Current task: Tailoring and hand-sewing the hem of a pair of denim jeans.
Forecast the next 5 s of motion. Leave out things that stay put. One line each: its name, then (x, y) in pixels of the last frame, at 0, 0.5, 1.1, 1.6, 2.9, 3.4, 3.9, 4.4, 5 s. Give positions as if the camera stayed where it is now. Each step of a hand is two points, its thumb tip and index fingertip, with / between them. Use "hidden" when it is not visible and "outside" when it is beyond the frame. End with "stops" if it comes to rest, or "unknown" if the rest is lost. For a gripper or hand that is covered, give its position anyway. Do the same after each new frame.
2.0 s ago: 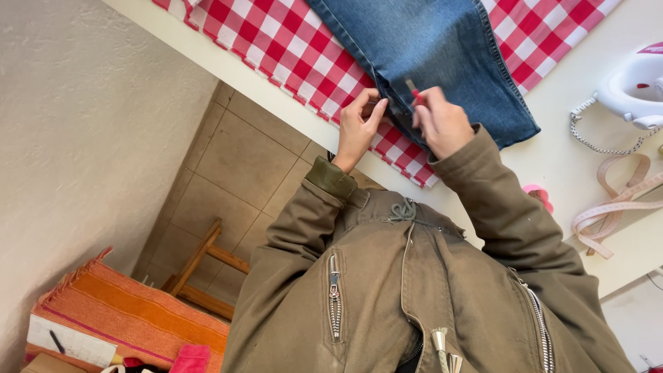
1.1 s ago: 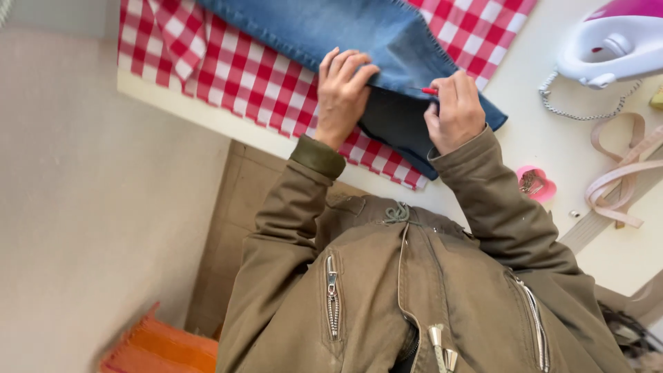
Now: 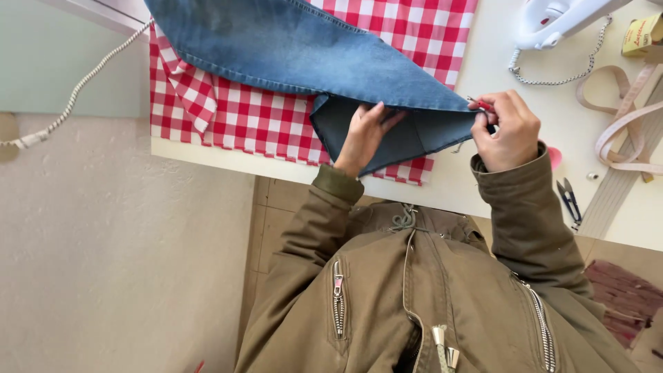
blue denim jeans: (295, 54) (310, 79) (277, 67) (266, 56) (272, 85) (291, 90) stops
red seam ripper: (482, 105) (475, 113) (469, 108) (478, 127) (436, 140) (336, 146) (325, 131) (316, 131) (320, 134)
left hand: (381, 109)/(381, 97) (312, 128)/(321, 148) (309, 125)/(290, 110) (281, 132)/(279, 127) (160, 245)/(161, 243) (304, 148)/(302, 142) (299, 154)/(302, 147) (302, 158)/(307, 150) (248, 183)/(254, 176)
right hand: (481, 113)/(478, 106) (478, 119)/(472, 111) (472, 126)/(465, 117) (468, 151)/(464, 139) (421, 152)/(429, 145) (340, 152)/(341, 142) (330, 135)/(330, 129) (322, 132)/(323, 134) (327, 136)/(328, 133)

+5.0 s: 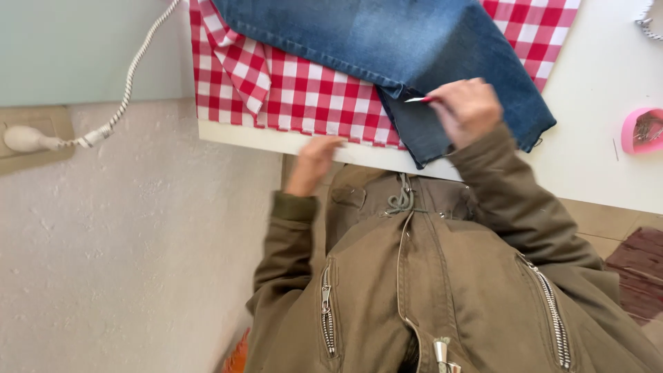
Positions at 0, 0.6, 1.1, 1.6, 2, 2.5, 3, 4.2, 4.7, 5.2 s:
blue denim jeans: (394, 39) (394, 39) (394, 39) (369, 43) (364, 15) outside outside outside outside outside
red seam ripper: (426, 99) hidden hidden (570, 152) (635, 179) stops
left hand: (333, 148)/(339, 142) (214, 245)/(215, 242) (226, 213)/(221, 208) (389, 102)/(433, 95) (441, 86)/(452, 79) outside (319, 14)/outside outside outside (517, 13)/outside
right hand: (432, 102)/(436, 98) (530, 86)/(521, 85) (564, 100)/(555, 103) (558, 158)/(574, 158) (492, 169)/(510, 162) (458, 133)/(476, 117) (437, 63)/(432, 46) (371, 161)/(361, 153) (448, 173)/(465, 157) (476, 169)/(476, 153)

